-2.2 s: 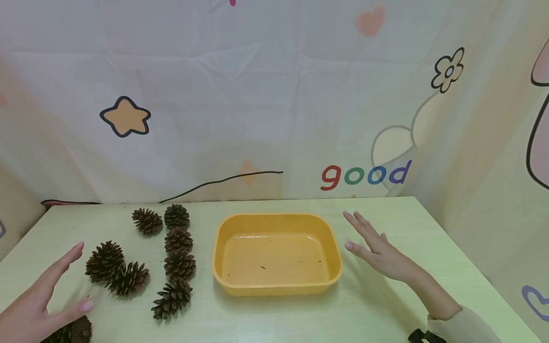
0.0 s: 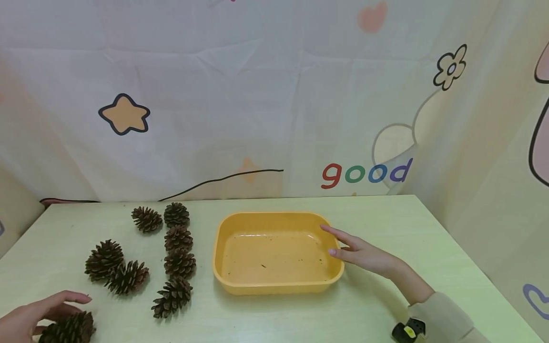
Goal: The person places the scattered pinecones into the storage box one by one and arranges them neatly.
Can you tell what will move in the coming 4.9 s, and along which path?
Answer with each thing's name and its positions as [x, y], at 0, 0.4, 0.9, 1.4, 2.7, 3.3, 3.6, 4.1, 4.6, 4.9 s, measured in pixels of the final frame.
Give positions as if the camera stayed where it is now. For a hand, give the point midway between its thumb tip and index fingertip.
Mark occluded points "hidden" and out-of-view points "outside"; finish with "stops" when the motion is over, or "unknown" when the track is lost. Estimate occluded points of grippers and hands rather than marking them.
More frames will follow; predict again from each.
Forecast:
brown pinecone: [69, 331] [78, 321] [107, 304] [143, 289] [247, 259] [274, 255] [290, 255] [306, 260] [313, 263] [316, 264]
left hand: [101, 306] [110, 298] [134, 291] [170, 278] [260, 254] [283, 248] [298, 251] [312, 255] [316, 260] [319, 261]

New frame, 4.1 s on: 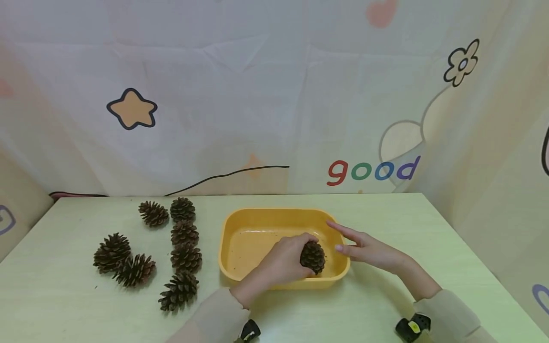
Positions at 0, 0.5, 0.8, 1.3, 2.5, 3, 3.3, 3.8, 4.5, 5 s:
brown pinecone: [311, 257] [318, 260] [321, 261] [324, 263] stops
left hand: [317, 252] [321, 257] [325, 258] [327, 259] [317, 246] [284, 241] [257, 249] [224, 259] [195, 275] [192, 280]

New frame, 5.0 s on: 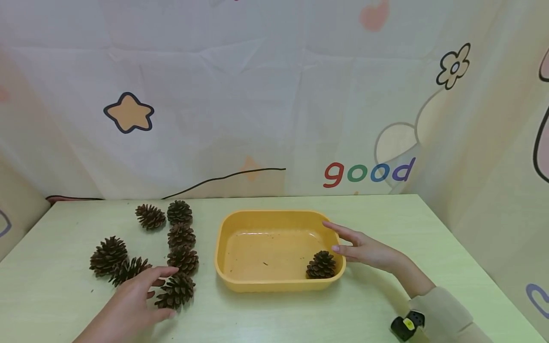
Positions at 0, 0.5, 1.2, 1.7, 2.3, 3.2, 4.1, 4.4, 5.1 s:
brown pinecone: [176, 292] [176, 291] [179, 288] [180, 282] [194, 268] [243, 255] [279, 261] [285, 263] [294, 266]
left hand: [189, 282] [188, 285] [191, 280] [194, 272] [209, 258] [253, 248] [288, 252] [293, 254] [303, 257]

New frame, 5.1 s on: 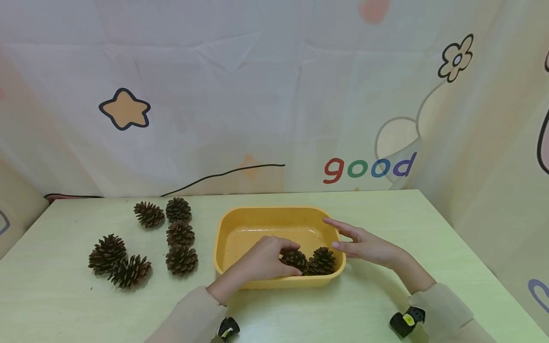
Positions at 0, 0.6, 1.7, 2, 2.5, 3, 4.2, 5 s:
left hand: [302, 254] [304, 255] [283, 248] [272, 244] [242, 241] [215, 238] [194, 242] [196, 248]

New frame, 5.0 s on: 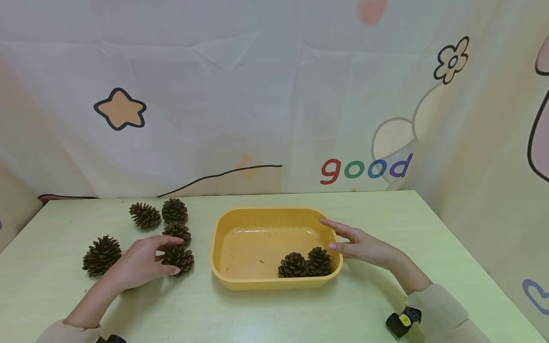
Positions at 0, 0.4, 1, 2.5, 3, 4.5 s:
brown pinecone: [178, 260] [178, 260] [178, 260] [195, 252] [219, 251] [260, 263]
left hand: [193, 249] [193, 251] [193, 249] [207, 242] [230, 242] [270, 254]

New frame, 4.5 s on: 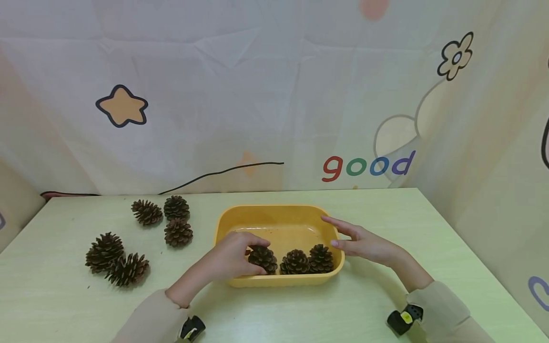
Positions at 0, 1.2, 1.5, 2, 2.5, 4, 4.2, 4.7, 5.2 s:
left hand: [272, 252] [274, 255] [274, 255] [269, 251] [250, 245] [156, 254] [150, 255] [141, 258] [139, 257]

